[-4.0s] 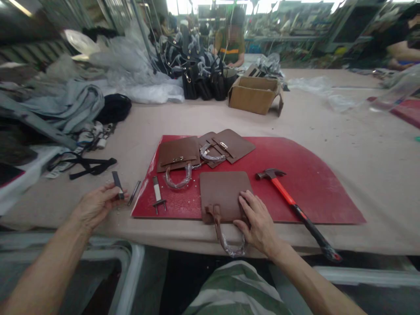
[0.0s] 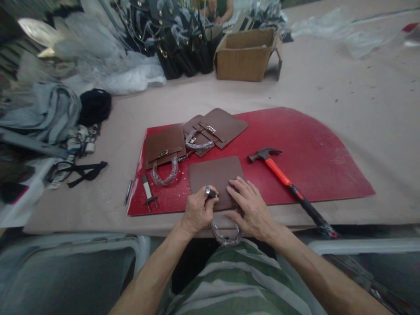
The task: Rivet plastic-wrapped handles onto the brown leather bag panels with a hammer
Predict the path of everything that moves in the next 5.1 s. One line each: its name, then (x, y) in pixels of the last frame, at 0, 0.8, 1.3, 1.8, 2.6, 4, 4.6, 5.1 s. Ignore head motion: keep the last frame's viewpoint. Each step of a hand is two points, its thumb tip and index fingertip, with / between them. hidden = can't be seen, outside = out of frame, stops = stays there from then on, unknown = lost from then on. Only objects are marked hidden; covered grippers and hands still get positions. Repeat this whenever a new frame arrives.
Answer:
orange and black claw hammer: (289, 186) (289, 194) (287, 190) (285, 187) (284, 184) (284, 184) (288, 192) (291, 227)
flat dark metal chisel: (211, 192) (214, 195) (215, 194) (214, 196) (210, 205) (216, 194) (221, 194) (221, 195)
right hand: (227, 210)/(226, 189) (280, 189)/(288, 203) unknown

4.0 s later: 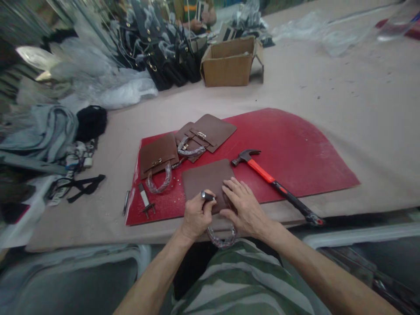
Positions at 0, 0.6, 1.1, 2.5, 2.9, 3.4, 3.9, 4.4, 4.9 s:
orange and black claw hammer: (273, 182) (275, 188) (263, 221) (211, 178) stops
flat dark metal chisel: (208, 197) (213, 196) (213, 196) (144, 192) (99, 198) (109, 194) (111, 206) stops
thin round metal punch: (126, 202) (126, 202) (126, 202) (126, 202) (126, 202) (126, 202) (126, 195) (191, 194) (202, 191)
left hand: (212, 199)/(215, 198) (214, 200)/(217, 198) (214, 200)/(217, 197) (152, 192)/(153, 188) (106, 205)/(108, 204) (127, 197)/(127, 198) (130, 191)/(132, 189) (196, 194)/(198, 195) (205, 194)/(208, 194)
right hand: (224, 207)/(223, 187) (264, 190)/(267, 189) (267, 213)/(280, 228) (222, 205)/(220, 185) (222, 202)/(219, 182) (224, 201)/(221, 182) unknown

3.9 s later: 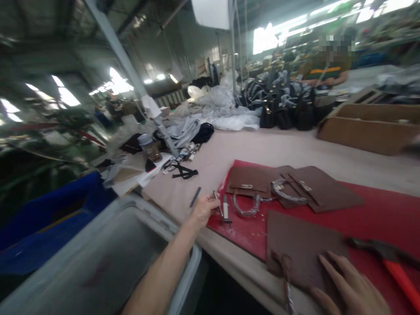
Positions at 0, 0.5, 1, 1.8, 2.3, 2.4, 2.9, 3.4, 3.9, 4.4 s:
orange and black claw hammer: (402, 278) (402, 278) (402, 278) (402, 278) outside outside hidden outside outside outside
thin round metal punch: (218, 203) (284, 247) (297, 253) (304, 262) (308, 264) (308, 264) (309, 266) (310, 269) (311, 268) (280, 232)
left hand: (222, 201)/(220, 200) (292, 253)/(291, 254) (300, 260)/(305, 264) (308, 268)/(311, 274) (309, 270)/(312, 276) (309, 270)/(312, 275) (309, 272)/(314, 279) (308, 273)/(314, 278) (311, 273)/(313, 280) (284, 230)/(285, 235)

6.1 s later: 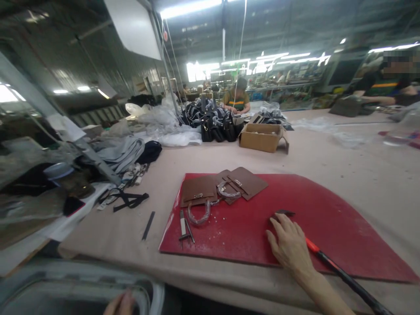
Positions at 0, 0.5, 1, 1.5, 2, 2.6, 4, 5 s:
brown leather panel with clasp and handle: (199, 189) (200, 188) (250, 226) (241, 231) stops
two-pronged metal punch: (183, 227) (183, 227) (183, 227) (183, 227) (183, 227) (183, 227) (183, 224) (209, 224)
right hand: (270, 230)/(270, 220) (277, 227)/(277, 215) (280, 229)/(280, 218) (266, 243)/(261, 230) (254, 244)/(252, 225) (234, 266)/(239, 232) (236, 261)/(239, 230) (234, 269)/(240, 233)

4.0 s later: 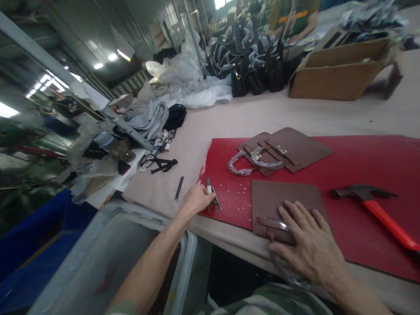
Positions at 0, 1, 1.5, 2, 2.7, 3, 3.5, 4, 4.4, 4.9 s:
two-pronged metal punch: (210, 192) (235, 200) (232, 202) (229, 202) (242, 221) (243, 224) (239, 227) (249, 220) (253, 216) (262, 216)
left hand: (213, 194)/(207, 199) (248, 205)/(241, 199) (244, 211)/(239, 199) (241, 210)/(238, 204) (256, 225)/(256, 218) (257, 227)/(257, 220) (253, 226)/(254, 223) (260, 223)/(263, 220) (263, 221)/(266, 220) (264, 223)/(271, 222)
right hand: (270, 239)/(277, 208) (267, 247)/(278, 211) (267, 246)/(278, 210) (267, 246)/(278, 211) (267, 245)/(278, 210) (267, 246)/(277, 211) (267, 245)/(278, 210) (267, 246)/(278, 211) (268, 245)/(278, 212) (418, 252)/outside

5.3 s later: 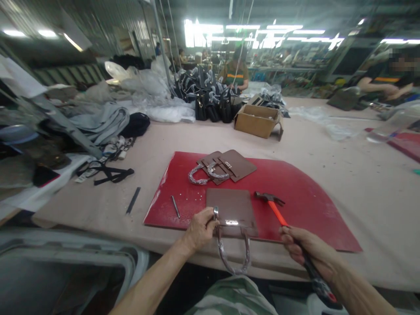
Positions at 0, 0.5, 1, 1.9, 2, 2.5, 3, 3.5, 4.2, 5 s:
orange and black claw hammer: (287, 229) (282, 229) (286, 226) (283, 220) stops
two-pronged metal punch: (215, 214) (216, 214) (215, 214) (211, 218) (211, 218) (198, 204) (238, 221) (239, 225) (240, 230) (244, 222)
left hand: (216, 220)/(219, 220) (215, 220)/(220, 220) (216, 220)/(219, 220) (215, 221)/(218, 219) (215, 221)/(218, 219) (210, 213)/(210, 211) (248, 225)/(248, 221) (248, 227)/(249, 223) (247, 228)/(251, 225) (250, 224)/(254, 220)
right hand: (280, 227)/(285, 235) (278, 233)/(282, 244) (280, 226)/(290, 244) (240, 242)/(248, 211) stops

